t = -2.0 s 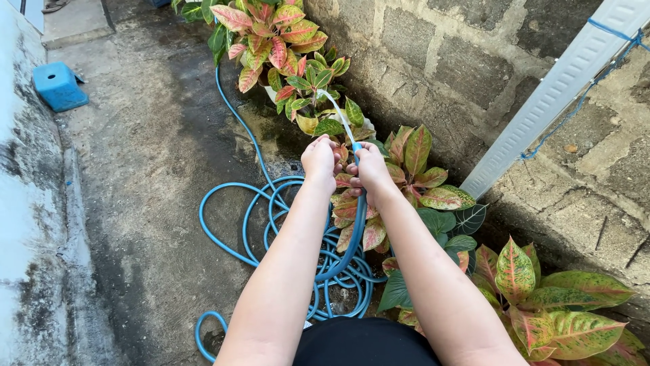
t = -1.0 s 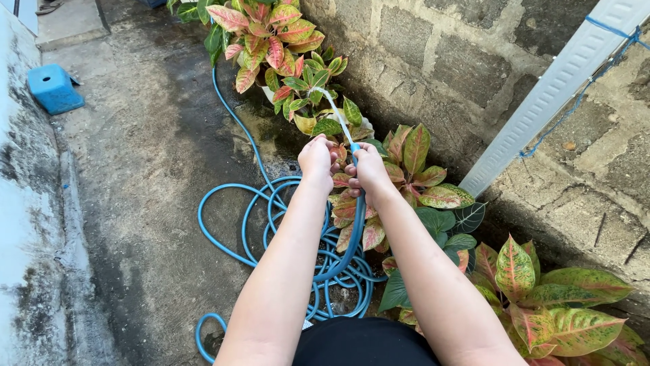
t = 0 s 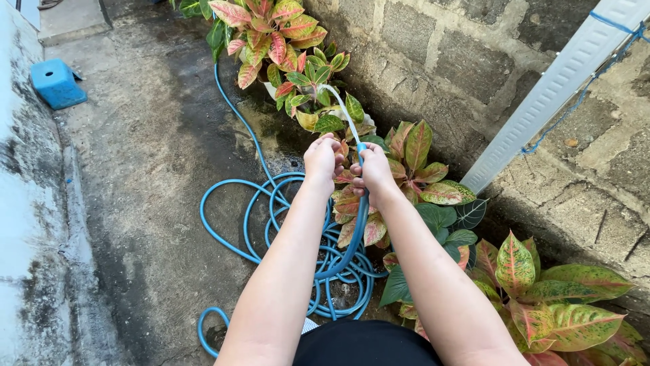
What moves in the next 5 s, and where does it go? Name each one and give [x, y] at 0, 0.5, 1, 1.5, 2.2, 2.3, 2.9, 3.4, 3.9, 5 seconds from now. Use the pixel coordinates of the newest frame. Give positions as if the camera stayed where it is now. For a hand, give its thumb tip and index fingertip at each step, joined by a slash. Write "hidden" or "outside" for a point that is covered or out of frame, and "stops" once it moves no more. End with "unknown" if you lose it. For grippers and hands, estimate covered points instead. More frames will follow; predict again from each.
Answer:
blue garden hose: [364, 207] [362, 206] [361, 207] [365, 201] [360, 191] [359, 191] [361, 189] [359, 190] [360, 195] [357, 197]
right hand: [364, 152]/[358, 146] [365, 152]/[359, 146] [362, 152]/[357, 145] [363, 146]/[357, 140] [360, 135]/[354, 130] [359, 136]/[352, 131] [359, 132]/[354, 127] [358, 134]/[352, 128] [358, 138]/[351, 133] [356, 142]/[350, 137]

